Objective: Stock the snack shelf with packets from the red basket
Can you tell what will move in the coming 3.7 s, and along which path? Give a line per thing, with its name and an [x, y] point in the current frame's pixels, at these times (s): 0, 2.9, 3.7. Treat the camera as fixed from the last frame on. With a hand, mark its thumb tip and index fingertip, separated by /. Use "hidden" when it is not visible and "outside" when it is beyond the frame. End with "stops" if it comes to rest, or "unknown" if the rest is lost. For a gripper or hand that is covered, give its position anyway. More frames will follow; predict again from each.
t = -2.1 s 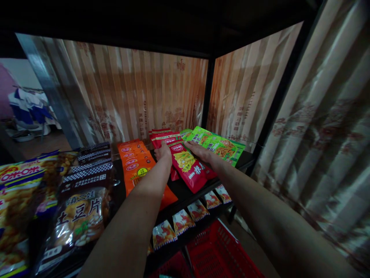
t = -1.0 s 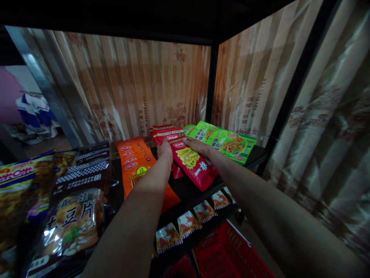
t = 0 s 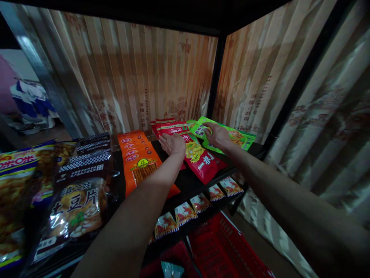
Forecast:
right hand: [204, 130]/[202, 127] [205, 146]/[199, 143] [204, 131]/[197, 127]

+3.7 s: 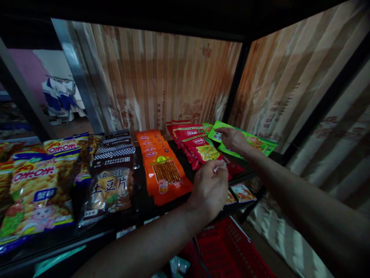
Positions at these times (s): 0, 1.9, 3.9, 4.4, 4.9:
orange snack stick packet: [166, 173] [169, 174] [174, 171] [161, 170] [161, 170]
black potato chip packet: [110, 188] [110, 188] [110, 188] [110, 182] [117, 183]
left hand: [221, 167]/[226, 165] [150, 148]/[145, 148] [153, 140]/[146, 137] [100, 158]/[92, 150] [91, 171]/[83, 165]
right hand: [223, 135]/[215, 131] [165, 144]/[164, 140] [167, 143]/[163, 140] [142, 139]/[141, 139] [123, 150]/[124, 147]

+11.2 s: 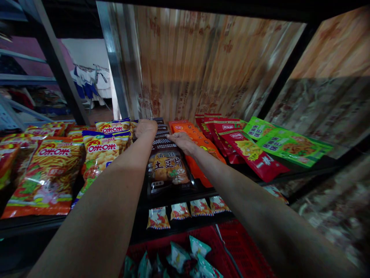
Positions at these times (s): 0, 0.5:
left hand: [151, 122]/[146, 124] [157, 119]/[157, 117]
right hand: [166, 136]/[170, 141] [174, 127]/[175, 126]

